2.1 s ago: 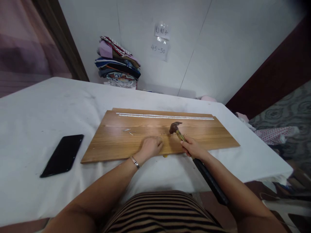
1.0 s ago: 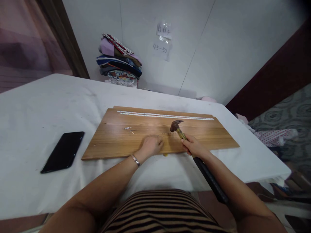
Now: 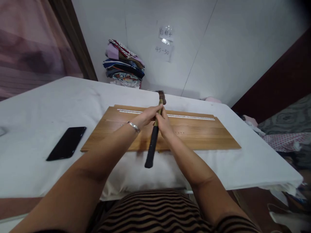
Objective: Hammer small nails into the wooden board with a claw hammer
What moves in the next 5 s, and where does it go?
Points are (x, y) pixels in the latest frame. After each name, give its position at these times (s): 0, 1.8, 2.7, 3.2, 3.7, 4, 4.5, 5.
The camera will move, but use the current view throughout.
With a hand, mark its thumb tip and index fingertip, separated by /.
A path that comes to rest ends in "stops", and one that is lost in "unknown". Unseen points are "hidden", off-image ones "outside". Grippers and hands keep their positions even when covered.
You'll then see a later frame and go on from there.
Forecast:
claw hammer with black grip: (155, 129) (146, 153) stops
left hand: (164, 104)/(162, 112) (167, 130)/(165, 137) (165, 131)/(164, 137) unknown
right hand: (155, 112)/(155, 106) (187, 122)/(185, 122) stops

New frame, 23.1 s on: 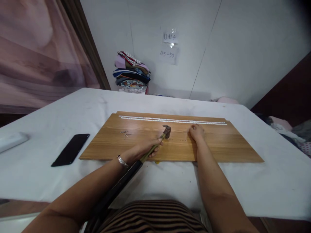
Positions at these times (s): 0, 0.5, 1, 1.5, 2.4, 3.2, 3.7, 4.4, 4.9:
claw hammer with black grip: (139, 164) (139, 164) (139, 164) (138, 162) (186, 138) (188, 174) stops
left hand: (163, 138)/(162, 145) (162, 138)/(162, 145) (164, 138)/(162, 145) (163, 137)/(162, 144) (170, 124)/(170, 128) (147, 138)/(149, 136) (147, 139)/(149, 138) stops
right hand: (192, 128)/(190, 128) (192, 128)/(190, 128) (192, 128)/(190, 128) (192, 125)/(190, 123) (179, 125)/(179, 124) (173, 152)/(179, 153) (171, 154)/(175, 140) stops

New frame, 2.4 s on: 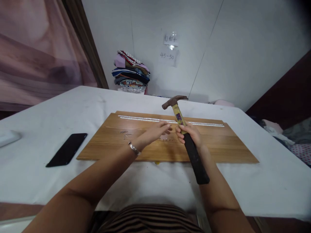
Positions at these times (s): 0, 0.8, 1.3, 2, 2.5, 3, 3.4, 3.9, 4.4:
claw hammer with black grip: (188, 138) (188, 175) (187, 176) (187, 174) (188, 176) (188, 175) stops
left hand: (171, 125)/(170, 129) (146, 139)/(148, 137) (147, 139)/(149, 138) (147, 141)/(149, 138) stops
right hand: (180, 126)/(181, 125) (174, 152)/(179, 154) (171, 154)/(175, 141) (171, 154)/(175, 142) (172, 155)/(175, 143) (173, 154)/(176, 143) stops

